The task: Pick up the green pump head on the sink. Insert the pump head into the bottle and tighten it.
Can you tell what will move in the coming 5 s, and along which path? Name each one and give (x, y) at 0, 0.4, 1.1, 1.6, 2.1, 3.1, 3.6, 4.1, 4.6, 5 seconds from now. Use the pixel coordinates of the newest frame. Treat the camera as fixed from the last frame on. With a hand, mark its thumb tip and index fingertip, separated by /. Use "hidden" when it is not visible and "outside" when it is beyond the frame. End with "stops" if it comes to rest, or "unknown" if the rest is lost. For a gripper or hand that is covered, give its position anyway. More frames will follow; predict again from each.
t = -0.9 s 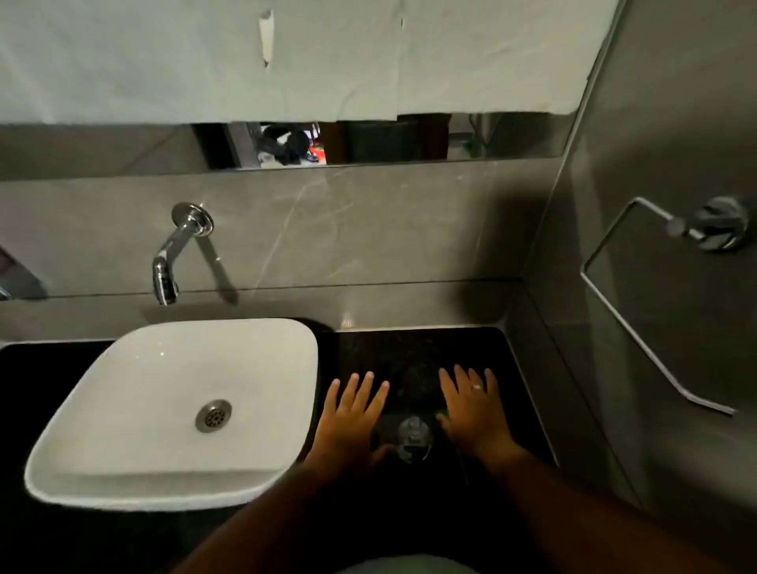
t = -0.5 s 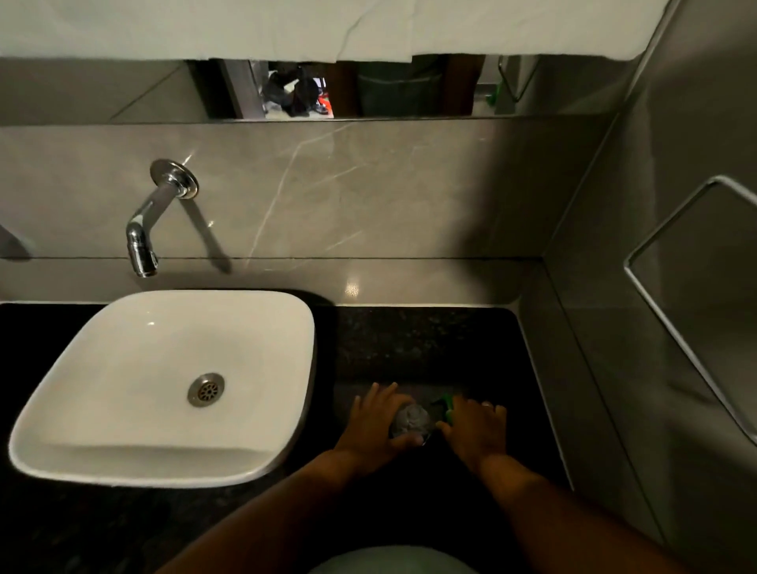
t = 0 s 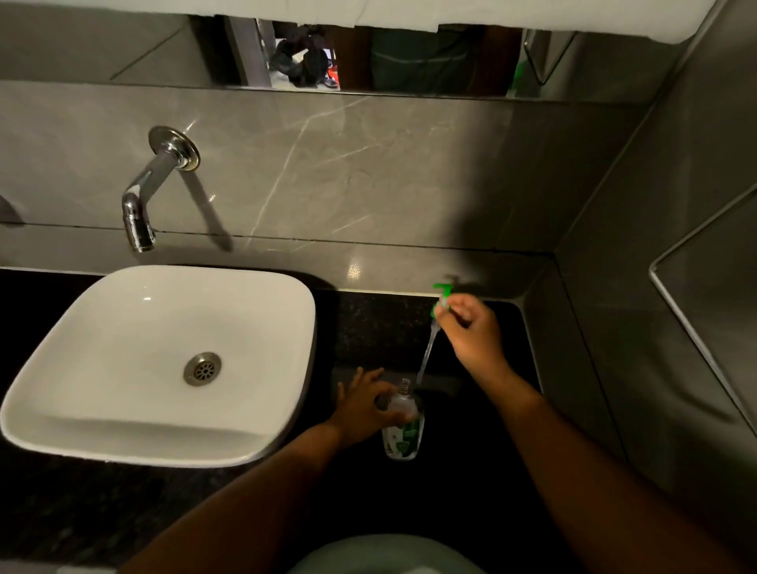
green pump head with tube: (441, 305) (410, 345) (395, 374) (405, 380) (408, 379) (407, 384) (405, 384) (409, 380) (411, 381) (414, 384)
right hand: (435, 310)/(439, 305) (405, 354)/(412, 343) (391, 395)/(428, 350) (386, 403)/(408, 356) (405, 398)/(401, 359) (402, 408)/(417, 356) (390, 407)/(411, 364) (396, 397)/(419, 362) (398, 398)/(440, 356) (389, 395)/(427, 356)

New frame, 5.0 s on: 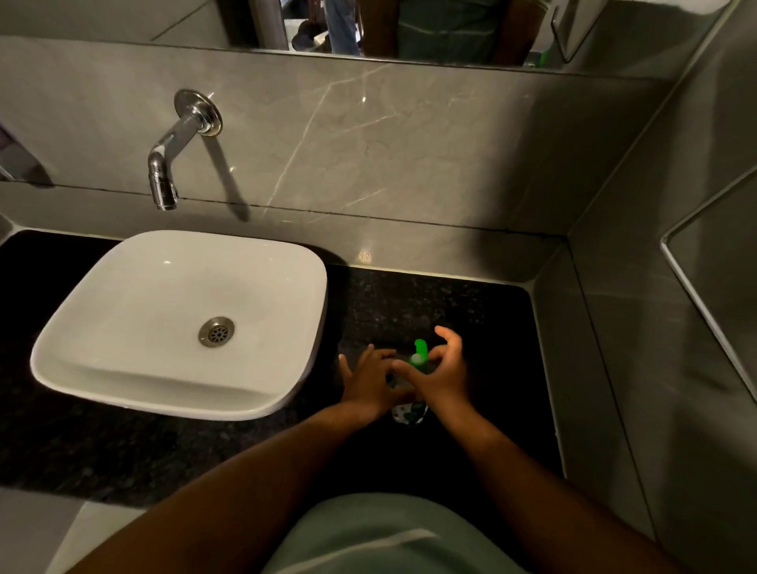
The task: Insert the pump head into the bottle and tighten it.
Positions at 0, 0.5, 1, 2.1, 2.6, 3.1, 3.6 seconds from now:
clear soap bottle: (409, 398) (407, 396) (409, 397) (401, 383) stops
left hand: (418, 390)/(405, 366) (415, 387)/(403, 364) (421, 391)/(407, 365) (403, 380)/(399, 358) (406, 382)/(400, 355) (414, 383)/(403, 356) (412, 385)/(404, 356)
right hand: (394, 363)/(434, 329) (394, 361)/(423, 331) (410, 369)/(411, 353) (400, 379)/(405, 354) (395, 372)/(411, 343) (405, 378)/(410, 342) (398, 381)/(411, 342)

